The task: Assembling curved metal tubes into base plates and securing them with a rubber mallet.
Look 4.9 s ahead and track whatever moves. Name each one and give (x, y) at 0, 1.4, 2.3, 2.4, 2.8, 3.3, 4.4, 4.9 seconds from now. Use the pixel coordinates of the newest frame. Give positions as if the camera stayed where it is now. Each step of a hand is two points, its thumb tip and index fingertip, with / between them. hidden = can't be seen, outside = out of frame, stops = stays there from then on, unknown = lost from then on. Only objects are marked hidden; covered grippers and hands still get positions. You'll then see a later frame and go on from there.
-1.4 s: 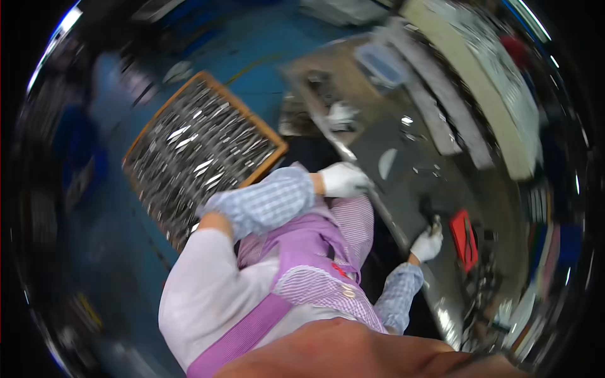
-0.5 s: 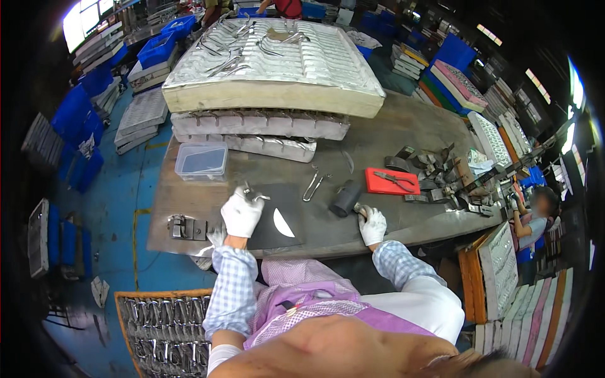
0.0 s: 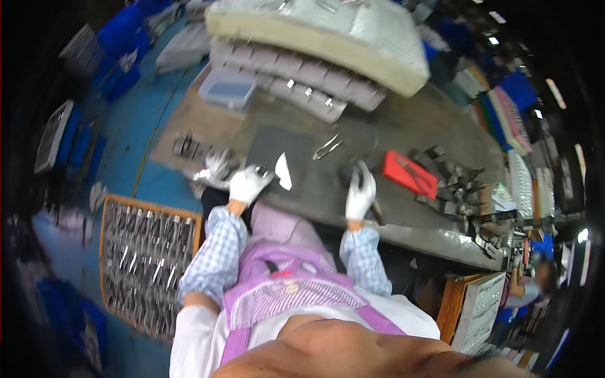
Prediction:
black rubber mallet: (354, 178) (304, 190) (365, 179) stops
half-moon metal plate: (283, 171) (283, 171) (243, 188) (239, 188) (245, 194) (282, 200) (288, 173) (291, 172)
curved chrome tube: (262, 173) (272, 182) (240, 209) (236, 207) (243, 213) (276, 220) (103, 218) (112, 211)
left hand: (271, 178)/(259, 172) (270, 190)/(272, 190) (241, 197)/(249, 201) (238, 199)/(244, 198) (243, 200)/(250, 201) (271, 208)/(277, 199) (110, 223)/(108, 218) (113, 225)/(115, 219)
right hand: (352, 175)/(358, 165) (332, 195)/(329, 185) (248, 204)/(247, 179) (244, 203)/(244, 178) (250, 208)/(244, 185) (281, 213)/(279, 189) (294, 174)/(298, 162) (297, 174)/(300, 162)

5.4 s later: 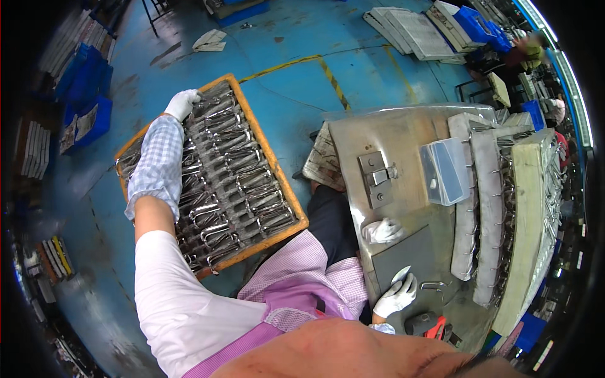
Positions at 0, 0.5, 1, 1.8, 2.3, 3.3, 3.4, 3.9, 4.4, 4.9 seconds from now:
black rubber mallet: (421, 324) (421, 324) (421, 324) (423, 324) (399, 286) (433, 318) (433, 318) (433, 318) (447, 306) (430, 300)
half-moon metal plate: (401, 274) (398, 279) (397, 274) (397, 274) (392, 280) (382, 294) (376, 297) (397, 289) stops
curved chrome tube: (434, 286) (434, 286) (435, 285) (392, 278) (378, 256) (355, 294) (354, 297) (386, 273) (384, 265) (377, 272)
left hand: (192, 102)/(198, 100) (193, 106)/(205, 93) (347, 246)/(362, 249) (386, 286)/(380, 279) (370, 263)/(366, 254) (360, 282)/(366, 278) (363, 284)/(361, 286) (386, 279)/(381, 264) (379, 269)/(362, 263) (373, 274)/(362, 269)
right hand: (401, 282)/(412, 275) (400, 285)/(409, 279) (421, 282)/(430, 279) (414, 331)/(423, 330) (390, 303)/(400, 295) (373, 301)/(388, 284) (368, 304)/(381, 285) (408, 304)/(424, 292) (429, 319)/(424, 312) (424, 314)/(430, 313)

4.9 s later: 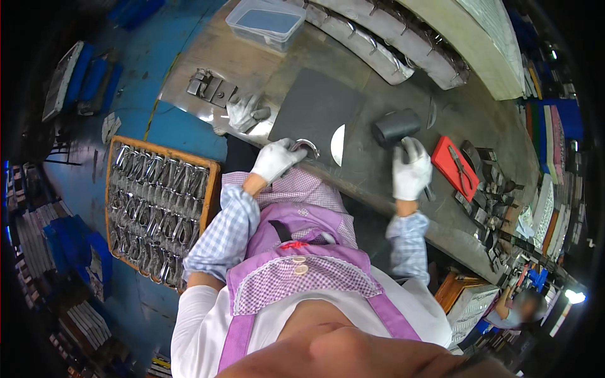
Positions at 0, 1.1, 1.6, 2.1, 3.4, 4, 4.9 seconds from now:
half-moon metal plate: (337, 145) (295, 146) (334, 114) (330, 114) (325, 120) stops
curved chrome tube: (303, 146) (276, 173) (115, 190) (112, 164) hidden hidden hidden
left hand: (302, 151)/(292, 155) (272, 155)/(278, 166) (119, 186)/(120, 187) (114, 167)/(112, 164) (185, 244)/(175, 247) (184, 235)/(182, 229) (161, 225)/(172, 224)
right hand: (400, 146)/(405, 140) (298, 157)/(299, 133) (331, 124)/(335, 109) (329, 126)/(335, 110) (194, 229)/(187, 215) (176, 216)/(185, 223) (222, 200)/(217, 195)

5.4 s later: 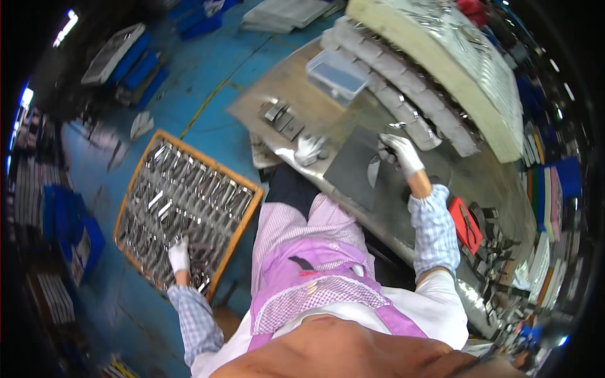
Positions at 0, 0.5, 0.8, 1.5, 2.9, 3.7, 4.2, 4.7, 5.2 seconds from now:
black rubber mallet: (424, 199) (424, 199) (424, 199) (424, 199) (424, 182) (437, 208) stops
half-moon metal plate: (372, 172) (372, 172) (372, 172) (372, 172) (372, 172) (374, 175) (375, 177) (363, 202) (351, 204)
curved chrome tube: (389, 137) (383, 126) stops
curved chrome tube: (385, 151) (385, 141) (408, 158) (414, 163) stops
curved chrome tube: hidden (296, 189) (347, 174) (378, 153) (351, 184) (350, 200) (341, 207) (343, 213) (336, 221)
curved chrome tube: hidden (279, 199) (332, 179) (340, 142) stops
curved chrome tube: hidden (283, 168) (346, 154) (351, 135) (356, 129) stops
left hand: (186, 238)/(185, 247) (283, 171)/(286, 173) (349, 155)/(341, 159) (345, 128)/(345, 125) (352, 186)/(351, 196) (353, 216)/(348, 204) (338, 195)/(346, 195) (342, 202)/(350, 205) (336, 205)/(342, 208)
right hand: (385, 135)/(380, 144) (414, 128)/(400, 129) (413, 156)/(419, 154) (382, 145)/(375, 145) (410, 201)/(403, 197) (367, 174)/(375, 160) (370, 186)/(382, 171) (364, 207)/(367, 192) (353, 215)/(357, 191)

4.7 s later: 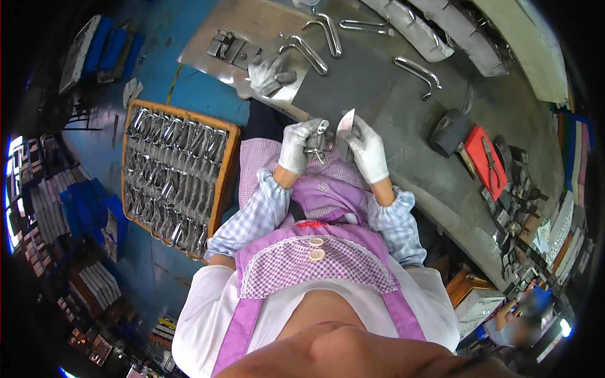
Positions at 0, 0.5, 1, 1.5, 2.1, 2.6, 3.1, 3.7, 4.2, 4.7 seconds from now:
black rubber mallet: (451, 133) (451, 133) (451, 133) (432, 115) (441, 121) (442, 127) stops
half-moon metal plate: (345, 125) (323, 131) (364, 118) (364, 118) (364, 118) (369, 108) (337, 133) (335, 121) (362, 97) (368, 100)
curved chrome tube: (319, 141) (309, 153) (333, 108) (337, 94) (337, 105) (332, 125) (318, 149) (309, 146) (202, 201) (172, 181)
left hand: (316, 128)/(327, 130) (306, 133)/(315, 135) (343, 114)/(331, 114) (338, 100)/(322, 119) (327, 118)/(323, 113) (321, 115)/(326, 130) (316, 133)/(325, 136) (311, 130)/(316, 137) (208, 200)/(205, 199) (178, 180)/(170, 179)
right hand: (344, 131)/(349, 110) (324, 146)/(327, 113) (387, 126)/(398, 100) (429, 131)/(429, 132) (442, 146)/(450, 140) (372, 121)/(387, 100) (335, 143)/(344, 115) (333, 131)/(338, 105) (364, 102)/(363, 89) (367, 104)/(369, 90)

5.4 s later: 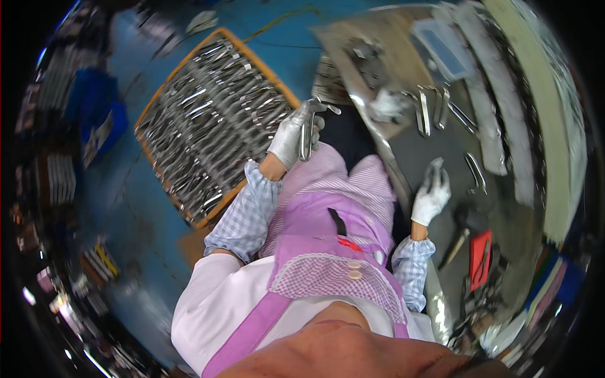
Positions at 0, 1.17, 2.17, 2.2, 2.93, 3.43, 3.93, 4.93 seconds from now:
black rubber mallet: (468, 220) (442, 222) (469, 228) (469, 228) (469, 228) hidden hidden hidden
half-moon metal plate: (434, 168) (424, 169) (406, 179) (405, 180) (428, 174) (434, 171) (436, 172) (438, 174)
curved chrome tube: (309, 128) (407, 162) (383, 188) (383, 188) (304, 151) (237, 147) stops
left hand: (304, 102)/(322, 110) (404, 165)/(399, 157) (396, 170)/(396, 178) (394, 171)/(395, 178) (308, 147)/(306, 147) (242, 154)/(242, 147) (226, 149)/(223, 140) (192, 117)/(192, 119)
right hand: (430, 181)/(438, 166) (438, 219)/(444, 214) (405, 191)/(417, 170) (404, 192)/(415, 170) (430, 173)/(439, 164) (433, 169)/(439, 160) unknown

